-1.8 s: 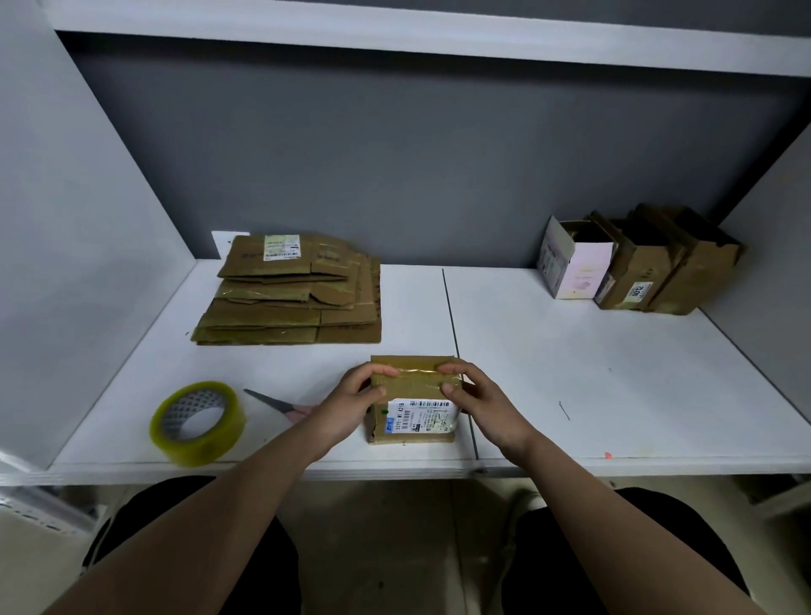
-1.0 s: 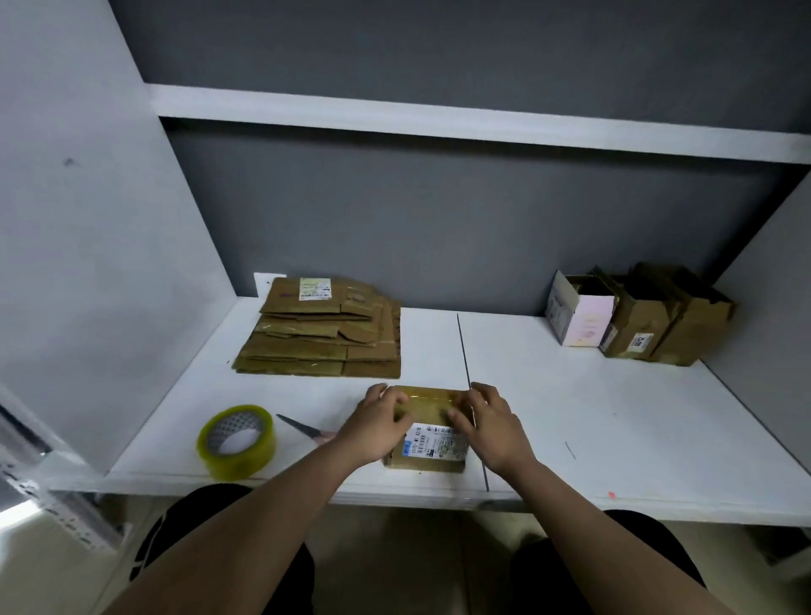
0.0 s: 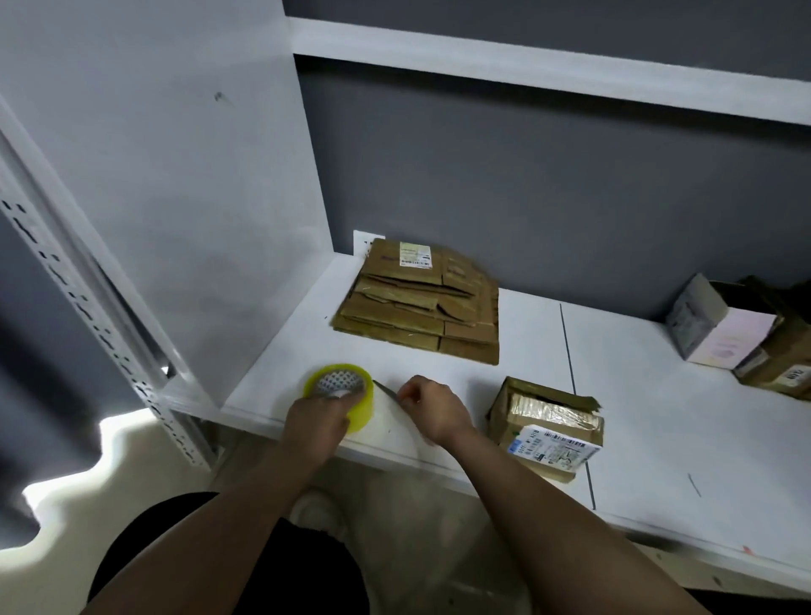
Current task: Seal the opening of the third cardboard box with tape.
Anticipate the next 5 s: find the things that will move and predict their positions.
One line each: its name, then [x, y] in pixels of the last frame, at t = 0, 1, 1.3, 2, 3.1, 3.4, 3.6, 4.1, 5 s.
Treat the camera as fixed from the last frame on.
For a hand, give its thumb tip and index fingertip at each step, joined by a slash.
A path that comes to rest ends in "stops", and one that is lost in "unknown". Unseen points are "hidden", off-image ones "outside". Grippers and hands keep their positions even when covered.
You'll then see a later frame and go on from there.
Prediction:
yellow tape roll: [338, 398] [595, 406] [634, 424] [566, 424] [555, 401] [568, 385] [560, 378] [556, 368] [548, 372]
left hand: [345, 431]/[365, 396] [590, 428]/[575, 353] [625, 403]/[587, 349] [580, 419]/[556, 358] [562, 411]/[553, 347] [565, 381]/[561, 338] [553, 374]/[551, 336] [554, 374]/[551, 334] [554, 370]/[544, 335]
right hand: [407, 393]/[399, 392] [617, 361]/[619, 375] [634, 368]/[636, 382] [678, 373]/[671, 384] [677, 378]/[670, 389] [642, 376]/[639, 385] [608, 380]/[604, 386] [592, 388]/[592, 394] [591, 369]/[589, 375]

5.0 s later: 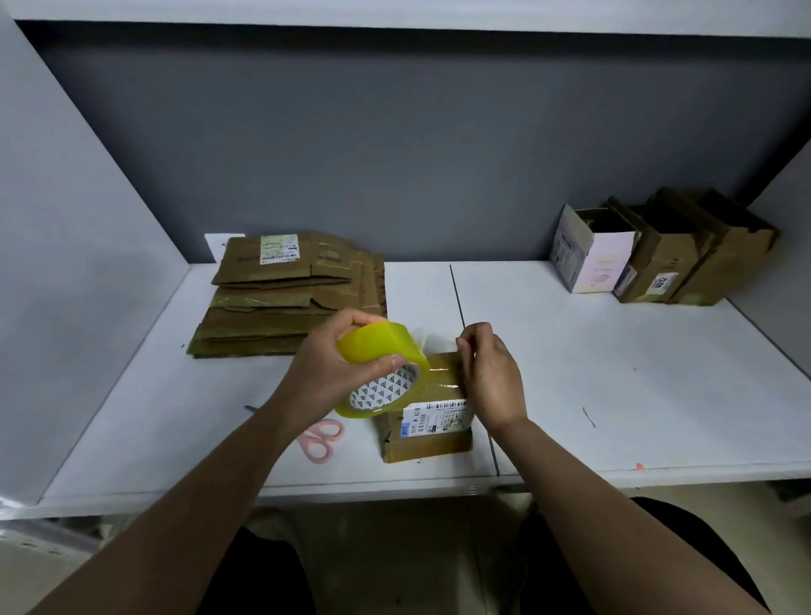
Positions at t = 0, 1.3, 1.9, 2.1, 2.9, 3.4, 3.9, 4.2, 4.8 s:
small brown cardboard box: [427, 408] [423, 409] [421, 410] [420, 409] [419, 411] [412, 411] [412, 408] [409, 403] [406, 405]
yellow tape roll: [380, 369] [391, 364] [402, 362] [400, 361] [398, 362] [404, 362] [378, 370] [347, 379] [332, 394]
left hand: [401, 358]/[385, 320] [423, 364]/[408, 319] [433, 363]/[415, 317] [431, 362]/[414, 318] [431, 360]/[412, 317] [436, 361]/[418, 316] [412, 364]/[409, 324] [388, 381]/[387, 342] [360, 403]/[369, 370]
right hand: [462, 336]/[463, 343] [478, 358]/[476, 365] [461, 368]/[459, 381] [465, 385]/[483, 378] [436, 404]/[448, 348] [429, 406]/[434, 350] [433, 403]/[432, 352] [434, 404]/[431, 359] [431, 406]/[427, 362]

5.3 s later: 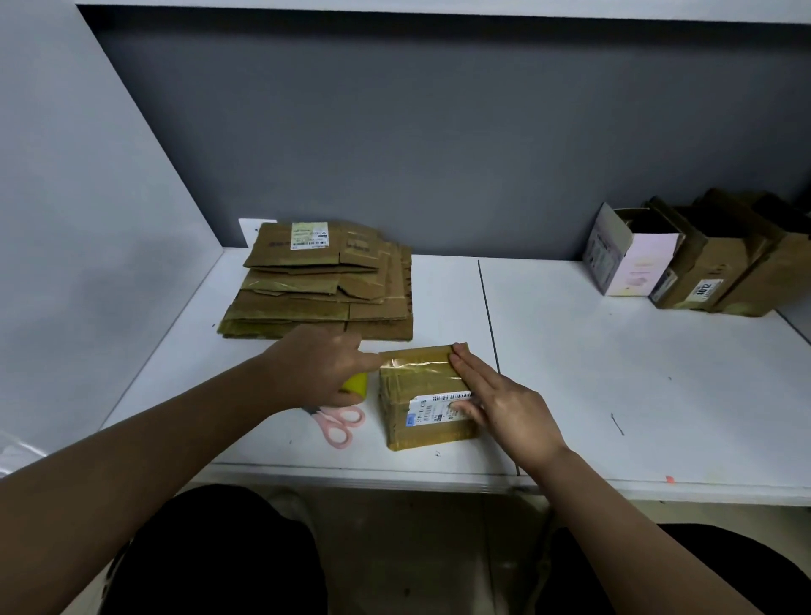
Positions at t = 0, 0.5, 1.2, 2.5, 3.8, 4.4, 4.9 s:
small brown cardboard box: [428, 397] [426, 397] [462, 367] [466, 361] [467, 354] stops
yellow tape roll: [345, 384] [348, 391] [415, 406] [412, 438] [427, 420] stops
left hand: [347, 419]/[365, 379] [354, 432]/[366, 391] [440, 408]/[432, 357] [447, 388]/[436, 409] [441, 385]/[447, 378] [324, 361]/[321, 352] [269, 410]/[266, 398]
right hand: [453, 402]/[451, 355] [451, 400]/[438, 353] [451, 374]/[445, 345] [457, 360]/[455, 320] [447, 358]/[455, 320] [427, 333]/[421, 326] [330, 405]/[334, 395]

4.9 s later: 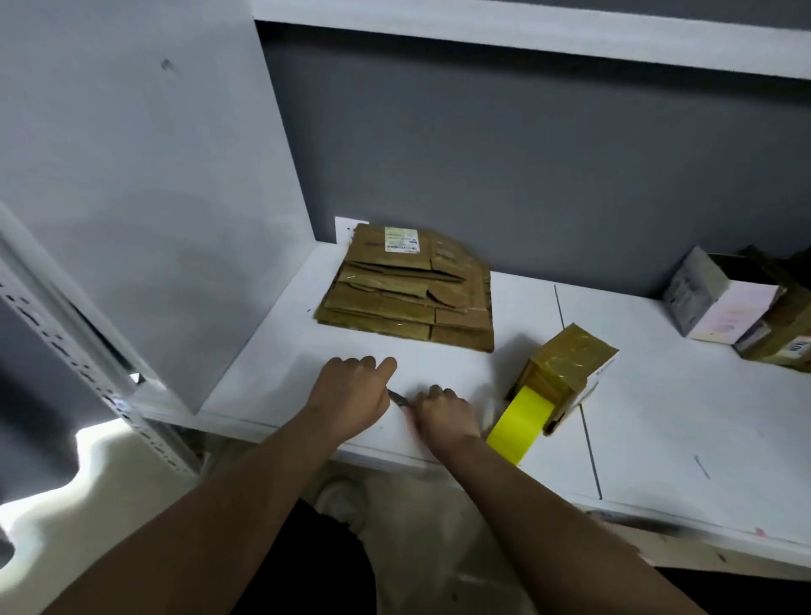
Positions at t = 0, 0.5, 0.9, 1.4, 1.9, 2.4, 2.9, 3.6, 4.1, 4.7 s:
yellow tape roll: [520, 426] [520, 426] [518, 430] [510, 444] [503, 440] [506, 437] [489, 441] [408, 409] [355, 396] [371, 395]
pink-handled scissors: [409, 406] [523, 364] [635, 444] [611, 444] [588, 427] [588, 429] [577, 414] [477, 410] [406, 408] [411, 411]
left hand: [376, 394]/[376, 383] [437, 376]/[434, 375] [546, 384]/[531, 389] [543, 398]/[532, 395] [537, 395]/[525, 392] [538, 393]/[528, 390] [525, 398]/[516, 395] [425, 364]/[427, 358] [367, 357]/[370, 345] [388, 364]/[385, 338]
right hand: [424, 400]/[424, 392] [537, 391]/[525, 374] [647, 468]/[624, 464] [622, 462]/[606, 466] [592, 451]/[587, 449] [589, 452]/[587, 448] [577, 436]/[579, 443] [479, 413]/[487, 423] [414, 400]/[417, 390] [399, 357]/[401, 347]

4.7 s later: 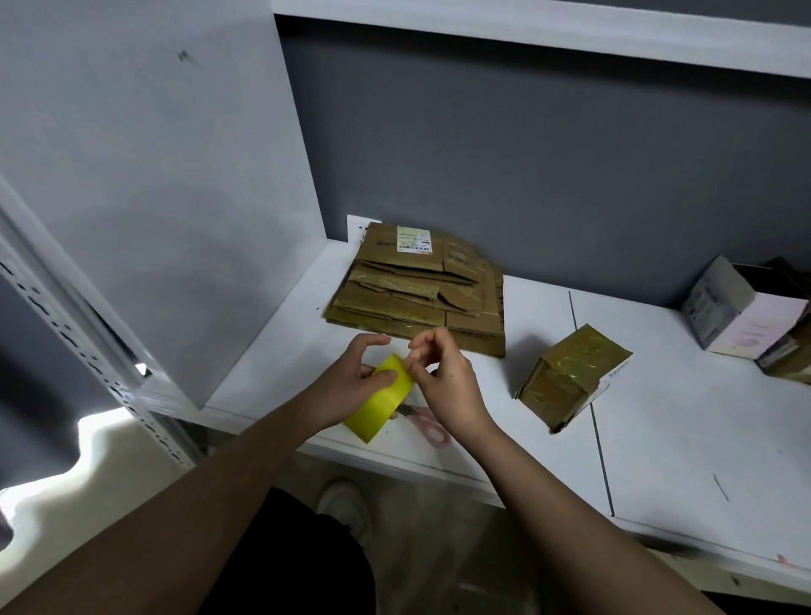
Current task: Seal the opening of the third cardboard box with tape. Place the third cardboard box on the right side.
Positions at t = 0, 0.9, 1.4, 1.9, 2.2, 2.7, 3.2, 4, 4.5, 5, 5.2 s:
small brown cardboard box: [573, 377] [573, 377] [573, 377] [573, 377] [573, 377] [579, 371] [601, 379] [609, 371] [601, 369] [609, 375] [623, 389]
yellow tape roll: [378, 398] [392, 380] [356, 379] [316, 383] stops
left hand: [397, 367]/[394, 339] [402, 359]/[390, 333] [368, 372]/[357, 343] [346, 396]/[336, 350] [444, 405]/[419, 341] [595, 414]/[535, 352] [628, 396]/[599, 319] [641, 407]/[622, 305] [631, 402]/[610, 305] [639, 412]/[624, 321] [657, 427]/[646, 337]
right hand: [408, 360]/[411, 350] [409, 343]/[402, 342] [392, 362]/[383, 353] [412, 371]/[404, 361] [538, 367]/[527, 365] [603, 377]/[590, 359] [636, 345]/[615, 329] [639, 340]/[623, 336] [636, 346]/[618, 326] [654, 346]/[613, 337] [669, 345]/[607, 364]

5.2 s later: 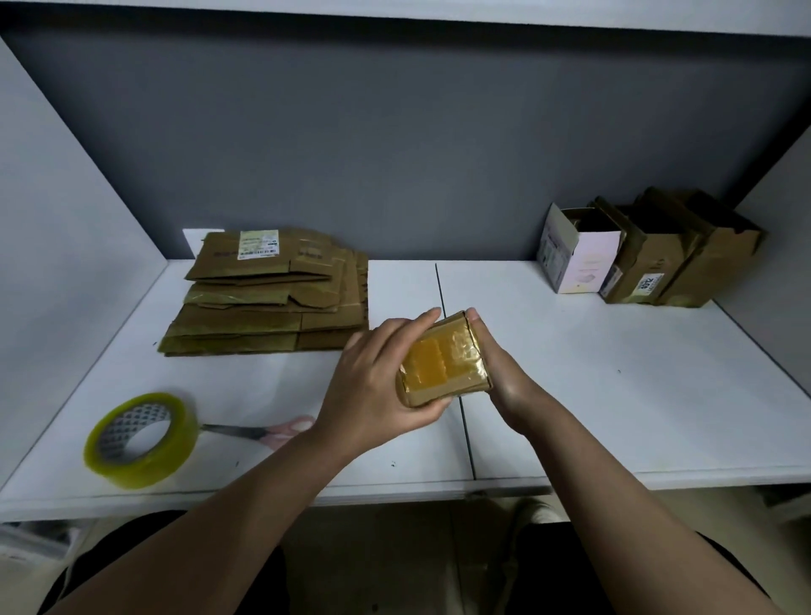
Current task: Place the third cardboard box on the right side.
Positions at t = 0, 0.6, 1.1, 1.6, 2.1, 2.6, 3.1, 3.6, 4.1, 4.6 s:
small brown cardboard box: [441, 360] [413, 334] [426, 324] [425, 377] [425, 398] [400, 390] [399, 352] [407, 355] [417, 376] [415, 394]
left hand: [454, 395]/[431, 308] [382, 318]/[379, 308] [396, 351]/[376, 303] [402, 413]/[386, 365] [396, 428]/[388, 372] [393, 391]/[372, 362] [368, 344]/[387, 340] [385, 353]/[380, 343] [403, 402]/[376, 358] [406, 393]/[391, 372]
right hand: [468, 308]/[425, 338] [457, 328]/[466, 292] [454, 341]/[467, 312] [454, 407]/[465, 357] [424, 439]/[439, 395] [457, 416]/[474, 375] [456, 369]/[446, 347] [468, 361]/[458, 357] [462, 385]/[450, 363] [451, 413]/[462, 363]

